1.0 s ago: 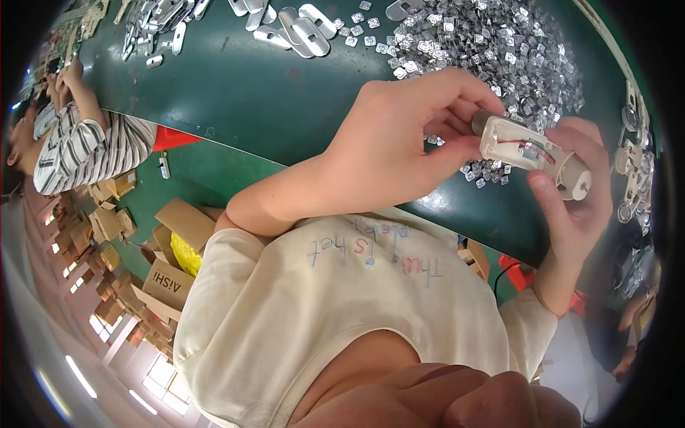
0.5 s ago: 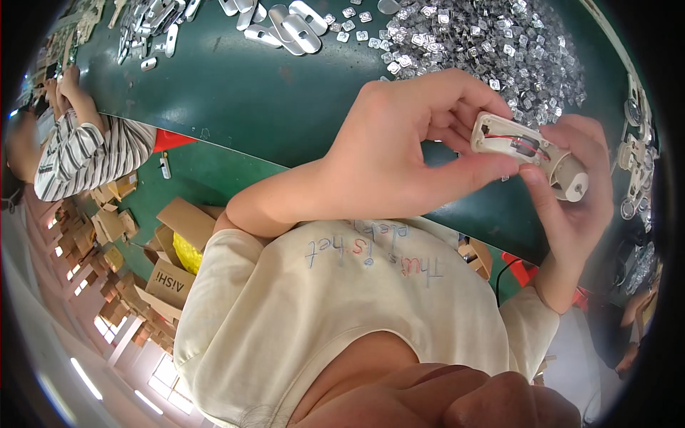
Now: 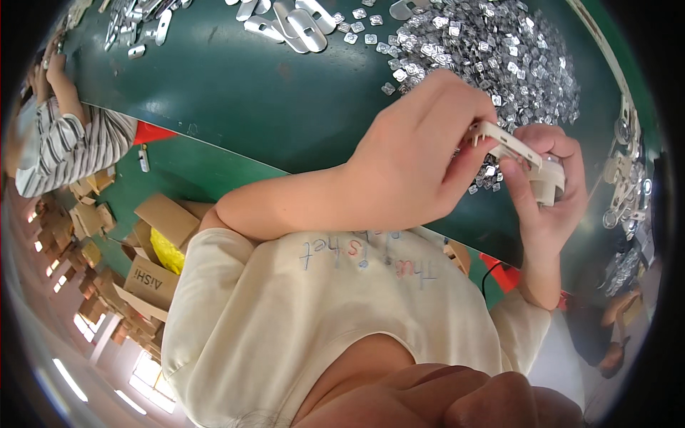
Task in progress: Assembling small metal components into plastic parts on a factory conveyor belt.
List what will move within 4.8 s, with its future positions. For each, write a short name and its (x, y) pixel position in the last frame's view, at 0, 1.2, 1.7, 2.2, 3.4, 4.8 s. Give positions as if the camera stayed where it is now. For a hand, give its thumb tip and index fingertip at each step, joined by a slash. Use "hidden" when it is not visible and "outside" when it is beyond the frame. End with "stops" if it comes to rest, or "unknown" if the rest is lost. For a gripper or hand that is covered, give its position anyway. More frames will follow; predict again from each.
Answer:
white plastic housing with wires: (518, 156) (477, 72) hidden hidden hidden hidden
silver oval cover plate: (318, 15) (318, 15) (341, 14) (392, 32) (497, 38) (546, 50)
small square silver button: hidden hidden hidden hidden (565, 113) (554, 57)
left hand: (471, 136)/(485, 114) (427, 95)/(409, 35) (343, 16)/outside outside/(400, 18) (486, 61)/(497, 25) (510, 63)/(536, 20)
right hand: (498, 164)/(526, 140) (466, 84)/(502, 50) (526, 22)/(522, 4) (532, 80)/(523, 59) (569, 123)/(565, 86) (578, 75)/(567, 36)

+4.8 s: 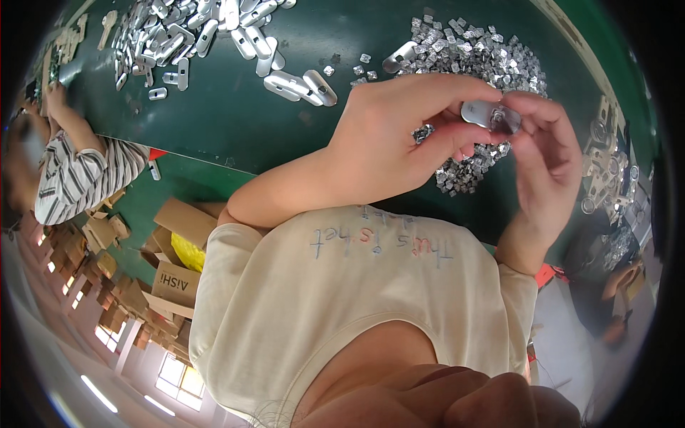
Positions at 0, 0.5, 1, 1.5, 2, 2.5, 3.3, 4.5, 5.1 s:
silver oval cover plate: (490, 117) (461, 125) (479, 125) hidden hidden hidden hidden hidden hidden
small square silver button: (499, 118) (467, 127) (485, 128) hidden hidden hidden hidden hidden hidden
white plastic housing with wires: hidden (586, 104) (548, 132) (501, 159) (494, 162) (482, 142) hidden hidden hidden
silver oval cover plate: (320, 88) (320, 88) (320, 88) (320, 88) (320, 88) (320, 88) (328, 86) (475, 120) (483, 140)
left hand: (462, 127)/(487, 91) (446, 139)/(463, 103) (464, 142)/(481, 101) (461, 169)/(484, 123) (472, 156)/(479, 124) (447, 113)/(452, 103) (320, 71)/(330, 62) (460, 130)/(473, 106) (459, 153)/(486, 132)
right hand: (517, 130)/(519, 91) (576, 111)/(592, 108) (562, 160)/(546, 116) (494, 173)/(524, 146) (490, 171)/(518, 143) (472, 141)/(499, 135) (484, 89)/(482, 74) (518, 158)/(535, 150) (491, 176)/(493, 162)

